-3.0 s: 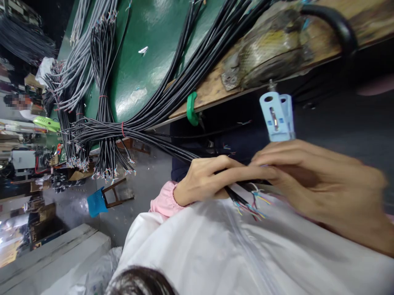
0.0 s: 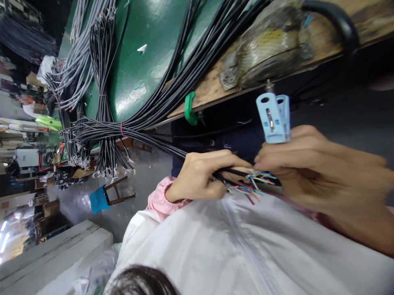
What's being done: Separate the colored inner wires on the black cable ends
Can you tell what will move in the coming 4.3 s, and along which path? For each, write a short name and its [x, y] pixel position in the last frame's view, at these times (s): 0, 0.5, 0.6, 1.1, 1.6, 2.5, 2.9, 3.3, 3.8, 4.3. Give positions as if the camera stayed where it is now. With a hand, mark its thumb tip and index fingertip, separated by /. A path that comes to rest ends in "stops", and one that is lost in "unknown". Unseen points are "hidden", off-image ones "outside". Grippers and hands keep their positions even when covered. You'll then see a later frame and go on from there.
left hand: [220, 175]/[250, 175] [252, 169]/[252, 167] [255, 163]/[249, 163] [266, 153]/[263, 145] [287, 159]/[260, 152] [248, 173]/[251, 166] [246, 170]/[258, 156] [251, 197]/[239, 191] [251, 182]/[254, 174] [307, 164]/[254, 165]
right hand: [256, 156]/[255, 175] [285, 101]/[250, 131] [267, 102]/[242, 127] [272, 93]/[242, 123] [321, 100]/[278, 139] [268, 166]/[263, 167] [252, 161]/[256, 171] [253, 168]/[252, 181] [264, 171]/[251, 182] [311, 85]/[238, 127]

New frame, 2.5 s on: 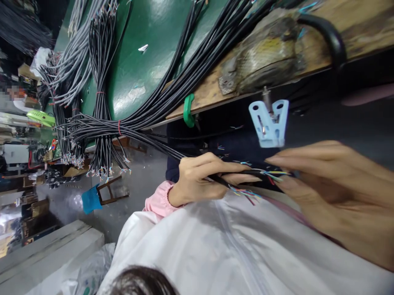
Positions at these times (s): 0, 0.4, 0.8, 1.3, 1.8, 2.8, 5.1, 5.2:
bunch of black cables with colored wire ends: [176, 154] [178, 155] [179, 155] [177, 154] [178, 149] [171, 146] [178, 151] [176, 151]
left hand: [241, 175]/[244, 169] [241, 173]/[252, 159] [243, 199]/[231, 192] [244, 184]/[246, 177] [301, 168]/[250, 167] [239, 174]/[238, 163] [288, 176]/[250, 173] [295, 165]/[247, 169]
right hand: [261, 169]/[258, 170] [247, 164]/[251, 174] [247, 171]/[246, 183] [258, 174]/[246, 185] [311, 92]/[235, 130] [251, 148]/[263, 152] [296, 109]/[244, 134] [306, 92]/[231, 128]

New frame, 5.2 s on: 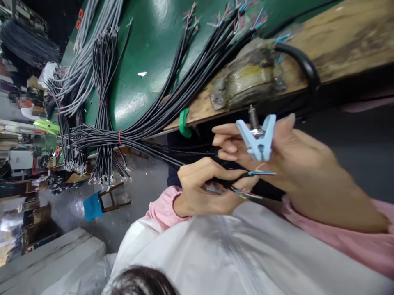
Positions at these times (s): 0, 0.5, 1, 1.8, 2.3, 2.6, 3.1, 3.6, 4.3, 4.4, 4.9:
left hand: [282, 181]/[241, 182] [297, 171]/[245, 177] [254, 180]/[246, 177] [236, 182]/[236, 176] [250, 192]/[252, 182] [242, 187]/[241, 178] [236, 182]/[227, 184] [233, 181]/[238, 170] [227, 183]/[262, 191] [232, 178]/[265, 183] [241, 175]/[276, 176]
right hand: [281, 117]/[224, 142] [289, 111]/[241, 148] [277, 139]/[250, 159] [244, 184]/[242, 180] [276, 170]/[269, 179] [245, 187]/[242, 187] [238, 174]/[238, 173] [232, 176]/[231, 173] [264, 116]/[240, 140] [263, 114]/[237, 138] [274, 110]/[232, 145]

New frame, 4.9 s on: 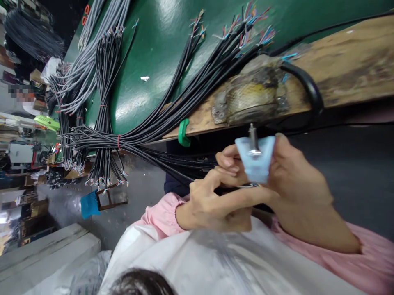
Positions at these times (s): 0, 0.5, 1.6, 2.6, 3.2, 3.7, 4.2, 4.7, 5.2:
bunch of black cables with colored wire ends: [176, 173] [174, 174] [174, 170] [175, 168] [175, 164] [173, 161] [176, 172] [173, 174] [168, 173]
left hand: [235, 192]/[269, 196] [231, 201]/[245, 205] [206, 216]/[212, 218] [191, 194]/[194, 198] [193, 191]/[199, 189] [188, 180]/[194, 172] [195, 193]/[190, 194] [213, 208]/[215, 206] [214, 201]/[218, 188]
right hand: [271, 135]/[229, 160] [247, 180]/[242, 188] [244, 172]/[252, 176] unknown

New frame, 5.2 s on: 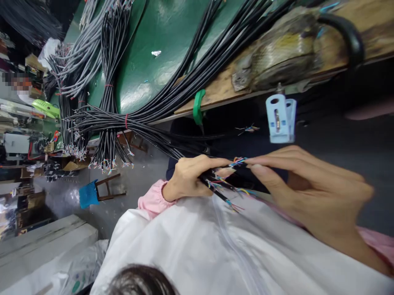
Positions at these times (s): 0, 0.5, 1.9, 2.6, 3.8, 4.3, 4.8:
left hand: [225, 175]/[228, 163] [236, 174]/[232, 166] [241, 169]/[242, 165] [233, 176]/[247, 169] [258, 155]/[258, 153] [249, 176]/[255, 166] [229, 181]/[222, 151]
right hand: [247, 162]/[244, 171] [242, 167]/[242, 173] [266, 173]/[263, 174] [268, 162]/[262, 171] [298, 97]/[248, 133] unknown

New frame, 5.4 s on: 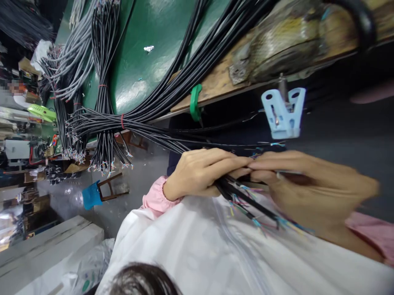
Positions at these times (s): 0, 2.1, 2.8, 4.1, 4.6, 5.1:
left hand: [237, 174]/[249, 163] [239, 158]/[241, 155] [236, 155]/[242, 156] [238, 156]/[244, 151] [238, 153]/[245, 151] [242, 150]/[244, 151]
right hand: [240, 166]/[243, 170] [259, 151]/[276, 140] [268, 150]/[269, 154] [255, 154]/[256, 149] unknown

